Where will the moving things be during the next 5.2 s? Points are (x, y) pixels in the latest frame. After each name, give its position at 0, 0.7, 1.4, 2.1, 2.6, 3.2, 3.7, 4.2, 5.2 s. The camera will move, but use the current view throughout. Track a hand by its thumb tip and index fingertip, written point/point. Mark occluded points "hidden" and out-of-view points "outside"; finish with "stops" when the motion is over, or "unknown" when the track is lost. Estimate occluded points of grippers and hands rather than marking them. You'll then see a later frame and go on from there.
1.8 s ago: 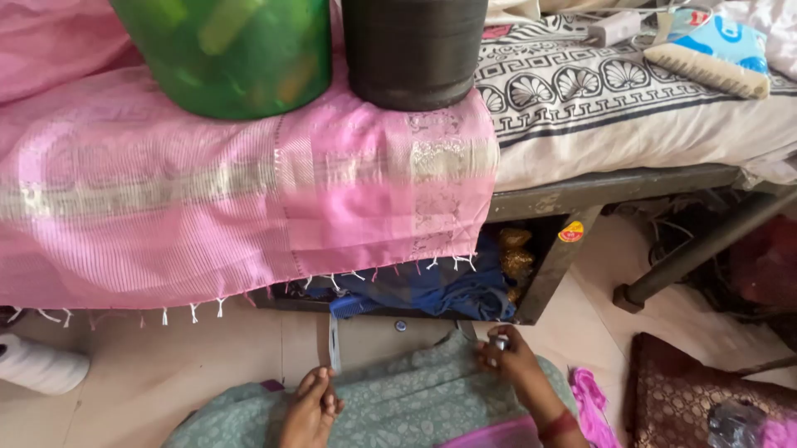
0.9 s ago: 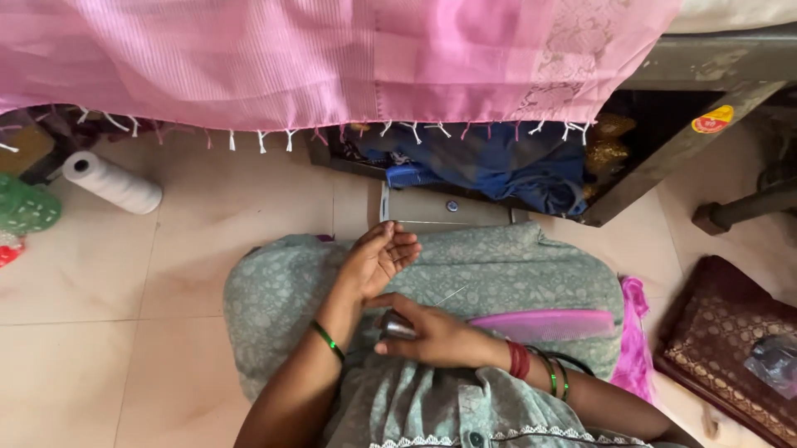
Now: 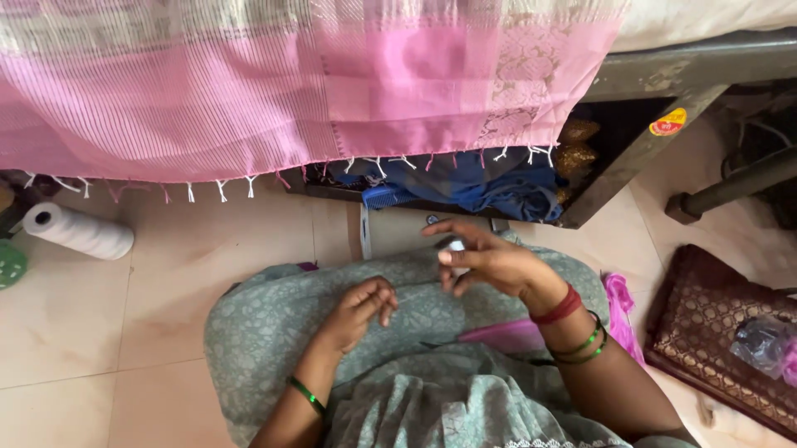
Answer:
small spool of silver thread: (456, 250) (483, 230) (501, 216) (507, 236) (509, 234) (506, 241) (508, 264) (489, 277) (429, 344)
left hand: (387, 291)/(393, 304) (369, 283)/(378, 292) (347, 268)/(354, 275) (351, 269)/(358, 273) (356, 275)/(363, 282) (351, 279)/(359, 287) (351, 278)/(358, 285) (345, 277)/(353, 285) (358, 279)/(365, 288)
right hand: (440, 253)/(423, 234) (405, 207)/(398, 202) (493, 200)/(486, 186) (505, 230)/(501, 225) (514, 220)/(510, 226) (484, 247)/(499, 229) (499, 243)/(506, 228) (471, 284)/(472, 252) (414, 331)/(424, 330)

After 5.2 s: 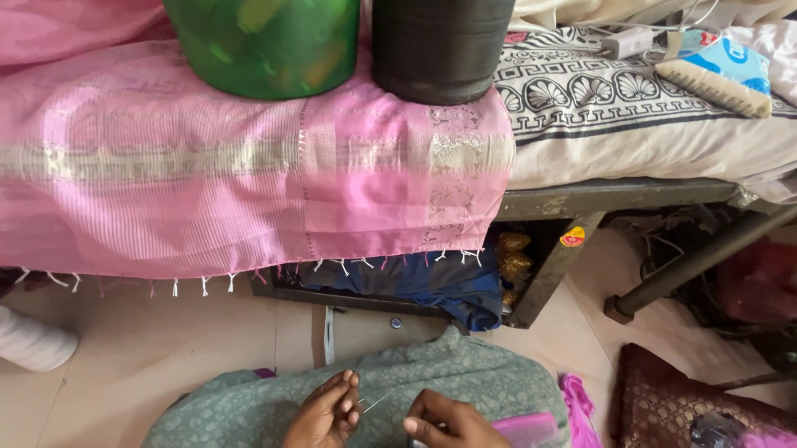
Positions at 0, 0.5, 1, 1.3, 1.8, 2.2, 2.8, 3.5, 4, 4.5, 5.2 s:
small spool of silver thread: (421, 441) (413, 427) (401, 426) (394, 419) (434, 443) (450, 430) (563, 372) (569, 369) (535, 370) outside (414, 312)
left hand: (347, 375)/(354, 384) (356, 377)/(368, 382) (359, 372)/(368, 380) (365, 360)/(372, 371) (358, 361)/(368, 364) (356, 362)/(365, 368) (370, 361)/(380, 371) (540, 338)/(542, 344) (478, 347)/(479, 358) (390, 367)/(395, 380) (356, 371)/(365, 376)
right hand: (407, 428)/(415, 426) (396, 441)/(397, 400) (403, 445)/(409, 405) (394, 440)/(403, 399) (421, 412)/(412, 419) (443, 429)/(442, 402) (580, 360)/(560, 346) (557, 380)/(580, 353) (523, 383)/(528, 361) outside (420, 303)/(415, 288)

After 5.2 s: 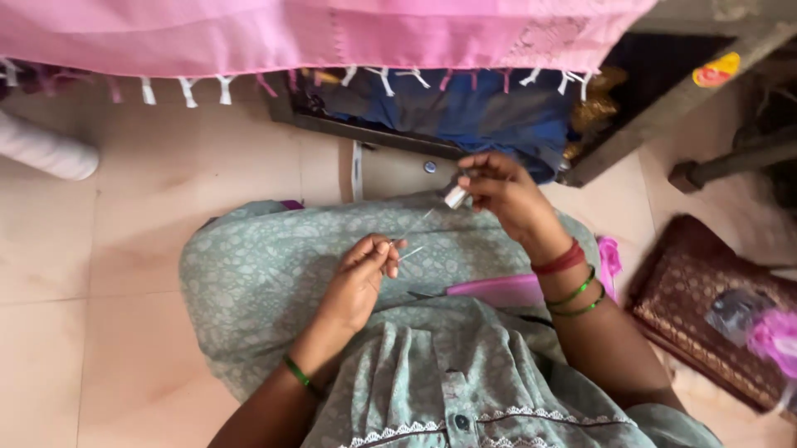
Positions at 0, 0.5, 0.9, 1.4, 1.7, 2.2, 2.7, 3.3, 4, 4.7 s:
small spool of silver thread: (458, 192) (357, 214) (388, 231) (429, 213) (480, 192) (556, 203) (595, 285) (530, 209) (452, 321) (443, 332)
left hand: (385, 249)/(396, 255) (387, 246)/(395, 258) (405, 282)/(409, 294) (386, 269)/(393, 282) (379, 270)/(384, 282) (381, 264)/(386, 274) (380, 251)/(385, 258) (347, 263)/(348, 268) (358, 276)/(364, 283) (428, 324)/(438, 322)
right hand: (467, 182)/(462, 163) (412, 230)/(398, 215) (394, 249)/(381, 218) (449, 229)/(433, 213) (490, 210)/(491, 182) (575, 205)/(549, 174) (600, 281)/(571, 246) (529, 199)/(530, 199) (437, 341)/(434, 284) (457, 350)/(409, 290)

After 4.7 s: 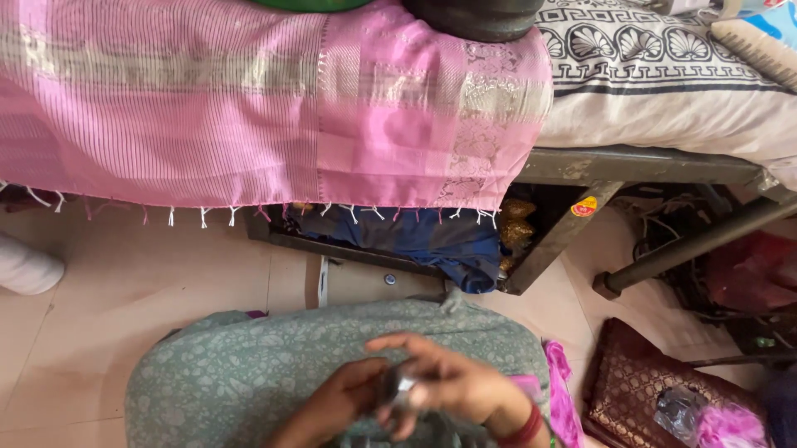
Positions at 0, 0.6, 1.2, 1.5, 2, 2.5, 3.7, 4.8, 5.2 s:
small spool of silver thread: (400, 389) (487, 277) (491, 302) (477, 327) (458, 334) (439, 365) (397, 391) (423, 352) (453, 346)
left hand: (389, 389)/(399, 388) (319, 311)/(325, 320) (317, 311)/(320, 321) (319, 315)/(322, 325) (326, 318)/(328, 330) (335, 321)/(337, 334) (395, 363)/(400, 364) (378, 355)/(376, 372) (362, 342)/(354, 359)
right hand: (412, 405)/(369, 352) (500, 267)/(485, 261) (483, 297)/(484, 294) (455, 321)/(465, 296) (437, 344)/(452, 316) (442, 355)/(428, 332) (404, 439)/(374, 360) (411, 374)/(405, 326) (446, 337)/(431, 305)

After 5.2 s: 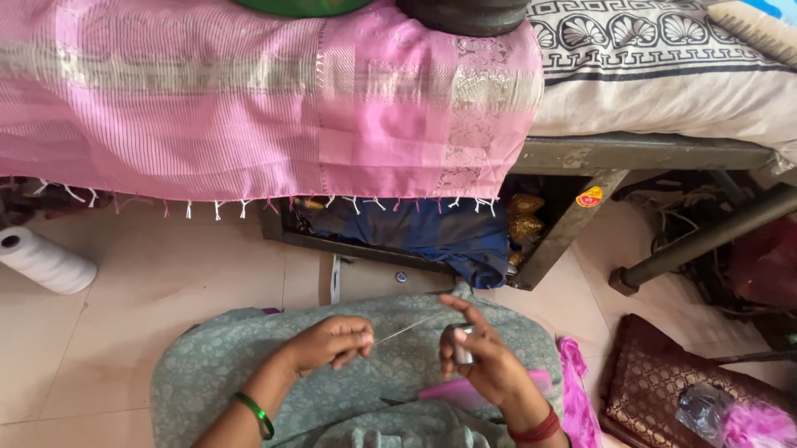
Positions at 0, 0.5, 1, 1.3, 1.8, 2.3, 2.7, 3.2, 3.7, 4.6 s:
small spool of silver thread: (462, 345) (506, 297) (502, 295) (501, 323) (426, 365) (377, 402) (397, 388) (487, 300) (493, 292) (383, 395)
left hand: (371, 341)/(364, 358) (338, 306)/(338, 320) (333, 308)/(335, 318) (335, 307)/(335, 320) (345, 309)/(345, 322) (390, 306)/(395, 320) (405, 343)/(406, 358) (352, 307)/(352, 319) (333, 306)/(333, 322) (350, 310)/(350, 322)
right hand: (454, 336)/(440, 304) (506, 288)/(494, 274) (496, 290)/(499, 282) (495, 316)/(496, 301) (401, 385)/(402, 315) (362, 443)/(342, 351) (393, 428)/(356, 352) (491, 295)/(471, 271) (495, 283)/(493, 276) (379, 399)/(364, 356)

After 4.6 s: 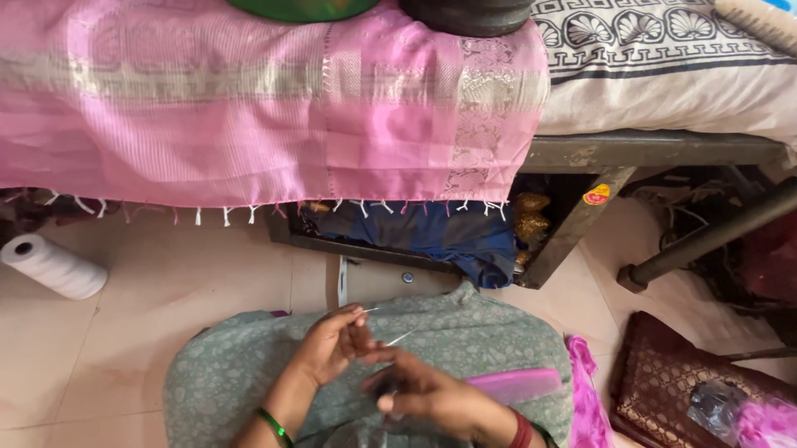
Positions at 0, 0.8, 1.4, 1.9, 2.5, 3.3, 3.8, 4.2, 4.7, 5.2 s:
small spool of silver thread: (390, 393) (484, 280) (472, 316) (367, 380) (500, 292) (378, 362) (500, 268) (490, 310) (362, 391) (493, 283)
left hand: (355, 309)/(356, 321) (344, 302)/(346, 319) (337, 307)/(336, 321) (377, 349)/(390, 350) (340, 301)/(340, 316) (381, 331)/(391, 345) (338, 308)/(340, 324) (331, 307)/(332, 322) (380, 335)/(389, 340) (343, 313)/(344, 332)
right hand: (386, 398)/(370, 355) (484, 267)/(471, 254) (480, 303)/(471, 289) (364, 388)/(333, 357) (501, 276)/(498, 273) (369, 368)/(347, 324) (497, 261)/(491, 250) (495, 297)/(493, 289) (358, 402)/(333, 370) (495, 269)/(482, 253)

